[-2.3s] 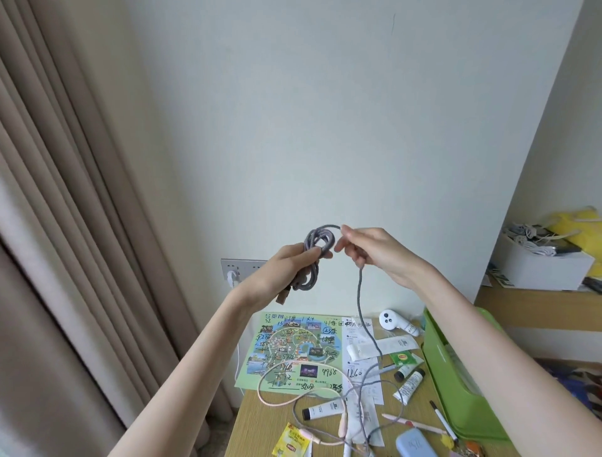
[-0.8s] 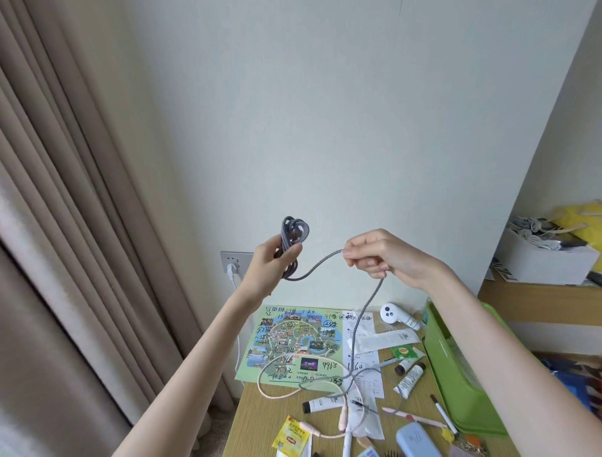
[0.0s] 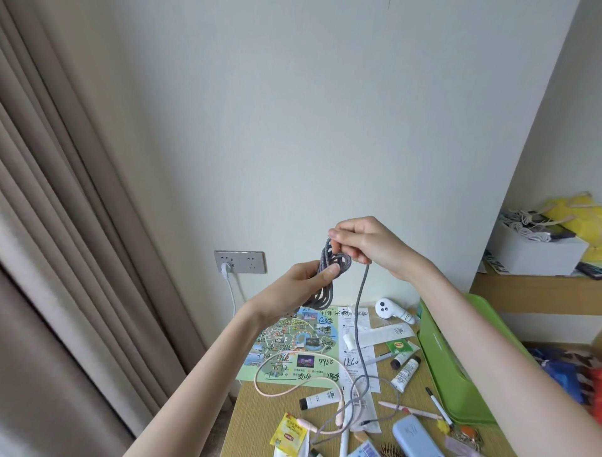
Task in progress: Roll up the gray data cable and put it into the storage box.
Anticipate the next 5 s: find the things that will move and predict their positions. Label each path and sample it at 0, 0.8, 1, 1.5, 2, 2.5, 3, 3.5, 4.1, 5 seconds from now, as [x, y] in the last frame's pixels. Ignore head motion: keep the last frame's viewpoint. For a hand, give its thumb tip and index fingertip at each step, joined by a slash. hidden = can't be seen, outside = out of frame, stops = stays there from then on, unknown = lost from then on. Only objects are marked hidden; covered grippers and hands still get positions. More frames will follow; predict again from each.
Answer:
gray data cable: [327, 273] [314, 250] [301, 241] [278, 246] [311, 270] [325, 289] [300, 261] [304, 261] [304, 262] [287, 264]
left hand: [337, 267]/[331, 286] [325, 242]/[337, 242] [310, 231]/[322, 237] [287, 235]/[295, 233] [319, 260]/[327, 266] [338, 279]/[346, 285] [305, 253]/[318, 252] [308, 254]/[319, 260] [305, 252]/[323, 252] [295, 251]/[300, 257]
right hand: [329, 232]/[336, 252] [320, 246]/[323, 279] [320, 260]/[325, 283] [326, 278]/[333, 287] [323, 245]/[330, 263] [320, 251]/[337, 256] [312, 269]/[324, 280] [308, 285]/[312, 284] [314, 278]/[322, 300] [331, 288]/[343, 295]

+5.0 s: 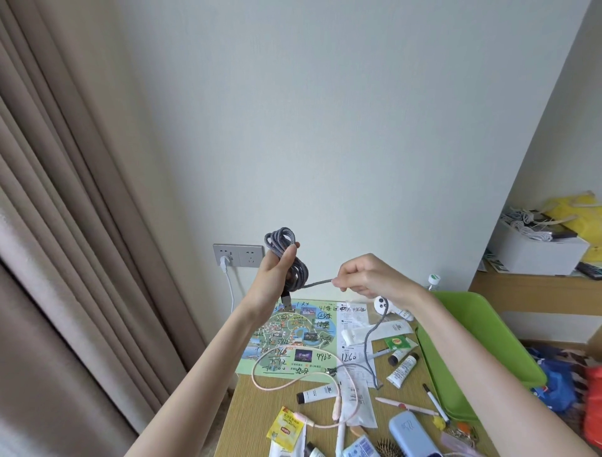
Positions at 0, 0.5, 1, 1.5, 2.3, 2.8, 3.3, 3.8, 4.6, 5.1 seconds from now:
gray data cable: [287, 258] [322, 288] [316, 269] [300, 253] [283, 254] [303, 279] [327, 293] [310, 263] [288, 255] [315, 279]
left hand: [295, 246]/[301, 252] [336, 270]/[344, 280] [325, 260]/[325, 274] [308, 240]/[318, 240] [286, 233]/[300, 245] [316, 268]/[313, 276] [341, 286]/[346, 290] [319, 259]/[331, 259] [296, 243]/[303, 248] [329, 272]/[330, 273]
right hand: [332, 284]/[344, 291] [325, 253]/[331, 260] [339, 240]/[344, 266] [325, 265]/[332, 291] [323, 274]/[334, 292] [333, 264]/[339, 276] [333, 241]/[347, 260] [328, 256]/[333, 287] [328, 292]/[331, 306] [335, 267]/[343, 274]

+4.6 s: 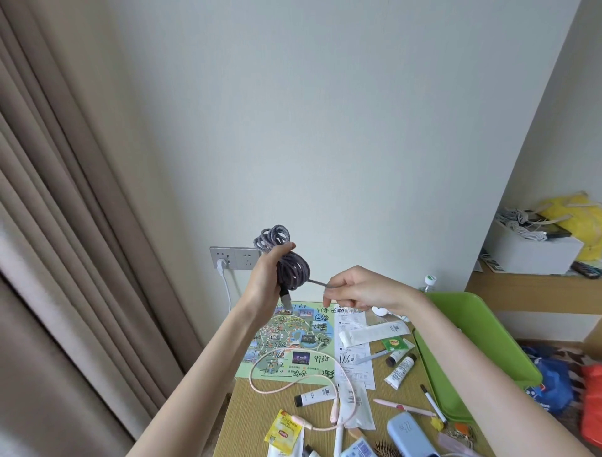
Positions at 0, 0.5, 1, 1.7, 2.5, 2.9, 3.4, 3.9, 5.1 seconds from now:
gray data cable: [283, 257] [310, 281] [325, 298] [325, 265] [305, 260] [319, 263] [339, 288] [398, 329] [464, 319]
left hand: [292, 246]/[299, 250] [325, 274]/[326, 275] [345, 310]/[338, 311] [332, 278]/[315, 267] [315, 261]/[308, 260] [333, 274]/[324, 257] [357, 298]/[342, 286] [413, 342]/[399, 338] [476, 313]/[460, 311]
right hand: [324, 294]/[326, 308] [330, 269]/[338, 276] [321, 280]/[330, 278] [334, 268]/[334, 274] [326, 272]/[317, 269] [331, 266]/[327, 277] [353, 285]/[341, 266] [408, 326]/[406, 322] [503, 317]/[498, 302]

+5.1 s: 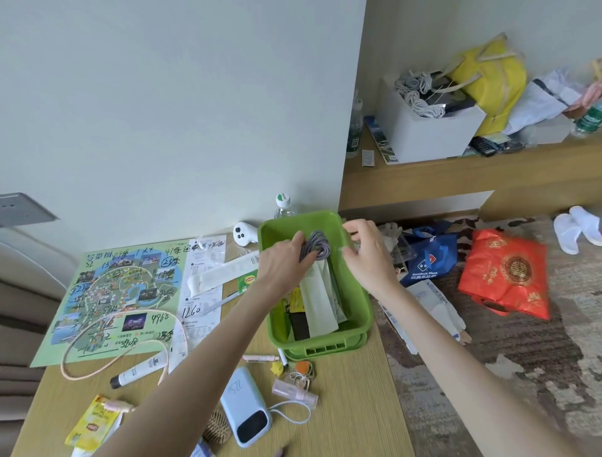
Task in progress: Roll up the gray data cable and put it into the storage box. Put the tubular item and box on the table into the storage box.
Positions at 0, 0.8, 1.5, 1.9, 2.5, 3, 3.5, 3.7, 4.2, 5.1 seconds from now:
pink pen: [261, 358] [261, 358] [261, 358] [261, 358] [257, 357] [251, 340] [249, 354] [256, 342] [234, 343] [274, 273]
white marker with black cap: [282, 356] [282, 356] [282, 356] [282, 356] [282, 356] [282, 356] [274, 354] [270, 361] [232, 322] [273, 261]
pink lipstick tube: [295, 393] [295, 393] [295, 393] [283, 392] [308, 364] [320, 364] [322, 368] [328, 373] [339, 357] [329, 269]
keychain with orange and yellow charms: [298, 371] [298, 371] [298, 371] [298, 371] [298, 371] [299, 370] [303, 378] [311, 379] [313, 371] [331, 335]
left hand: [315, 246]/[298, 247] [308, 247]/[307, 240] [257, 388]/[216, 379] [263, 386]/[220, 372] [248, 361]/[253, 347] [250, 345]/[249, 347] [273, 336]/[264, 355] [269, 337]/[262, 353] [243, 313]/[242, 328] [278, 272]/[281, 265]
right hand: [346, 247]/[344, 228] [349, 265]/[349, 234] [308, 399]/[301, 395] [287, 398]/[288, 382] [304, 376]/[310, 364] [307, 369]/[320, 363] [320, 375]/[323, 375] [328, 386]/[330, 382] [322, 364]/[326, 363] [335, 285]/[333, 260]

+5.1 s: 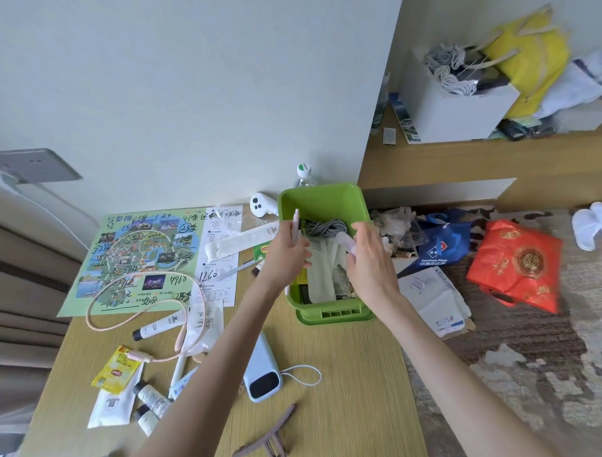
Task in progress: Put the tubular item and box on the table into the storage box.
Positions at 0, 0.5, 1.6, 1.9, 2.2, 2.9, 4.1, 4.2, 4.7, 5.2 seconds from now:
keychain with orange and yellow charms: [345, 304] [353, 291] [353, 291] [353, 291] [353, 291] [353, 291] [353, 291] [353, 291] hidden hidden
white tube with black cap: [265, 283] [265, 283] [250, 284] [204, 266] [177, 251] [226, 243] [146, 269] [143, 274] [174, 250] [221, 241]
white tube with black cap: [264, 266] [264, 266] [264, 266] [264, 266] [264, 266] [260, 275] hidden hidden [295, 216] hidden
green sachet: [262, 251] [262, 251] [262, 251] [261, 252] [260, 254] [257, 258] [237, 274] [237, 278] [293, 199] hidden
long white packet: [242, 241] [242, 241] [242, 241] [242, 241] [242, 241] [252, 237] [175, 260] [174, 263] [214, 233] [260, 229]
light gray pen: [235, 270] [235, 270] [235, 270] [235, 270] [235, 270] [235, 270] [218, 273] [218, 274] [268, 202] hidden
left hand: [299, 238]/[302, 231] [319, 239]/[314, 224] [247, 297]/[241, 299] [212, 271]/[205, 283] [185, 252]/[193, 248] [233, 256]/[228, 237] [159, 270]/[158, 277] [158, 274]/[157, 279] [192, 248]/[195, 249] [239, 241]/[240, 242]
right hand: [354, 254]/[354, 230] [371, 274]/[365, 245] [267, 272]/[256, 266] [242, 253]/[244, 249] [245, 247]/[264, 230] [260, 262]/[262, 243] [234, 282]/[242, 271] [235, 284]/[241, 277] [272, 219]/[279, 228] [296, 251]/[306, 257]

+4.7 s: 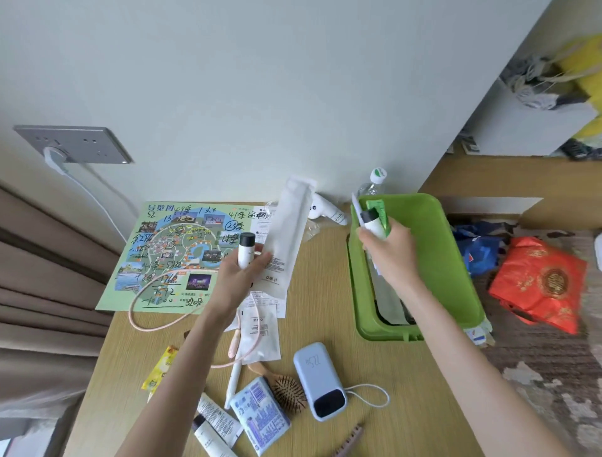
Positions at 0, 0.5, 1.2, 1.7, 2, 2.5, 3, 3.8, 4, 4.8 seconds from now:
white tube with black cap: [245, 253] [300, 249] [395, 254] [405, 260] [406, 278] stops
white tube with black cap: [374, 226] hidden hidden [359, 269] [359, 269] [359, 269] hidden hidden hidden hidden
green sachet: [377, 209] hidden hidden hidden [384, 259] stops
long white packet: [286, 237] [340, 238] [406, 271] [409, 270] [407, 265] stops
blue tissue pack: [260, 415] [260, 415] [260, 415] [260, 415] [260, 415] [260, 415] [264, 422] [235, 398] [189, 371] [127, 411]
wooden hairbrush: [286, 390] [286, 390] [286, 390] [286, 390] [286, 390] [286, 390] [278, 393] [278, 397] [261, 381] [261, 449]
pair of white tubes with black caps: [217, 429] [217, 429] [217, 429] [217, 429] [217, 429] [217, 429] [217, 429] [217, 429] [217, 429] [199, 430]
left hand: [269, 253]/[268, 254] [327, 252]/[324, 252] [410, 262]/[400, 261] [417, 268]/[400, 261] [407, 256]/[406, 252] [263, 344]/[271, 337] [275, 439]/[263, 377] [235, 416]/[229, 378] [206, 391]/[177, 365] [158, 413]/[121, 415]
right hand: [361, 231]/[367, 240] [366, 263]/[376, 270] [455, 274]/[463, 246] [454, 273]/[463, 246] [455, 273]/[465, 245] [365, 352]/[359, 325] [276, 402]/[278, 379] [265, 378]/[276, 368] [266, 386]/[268, 368] outside/[205, 430]

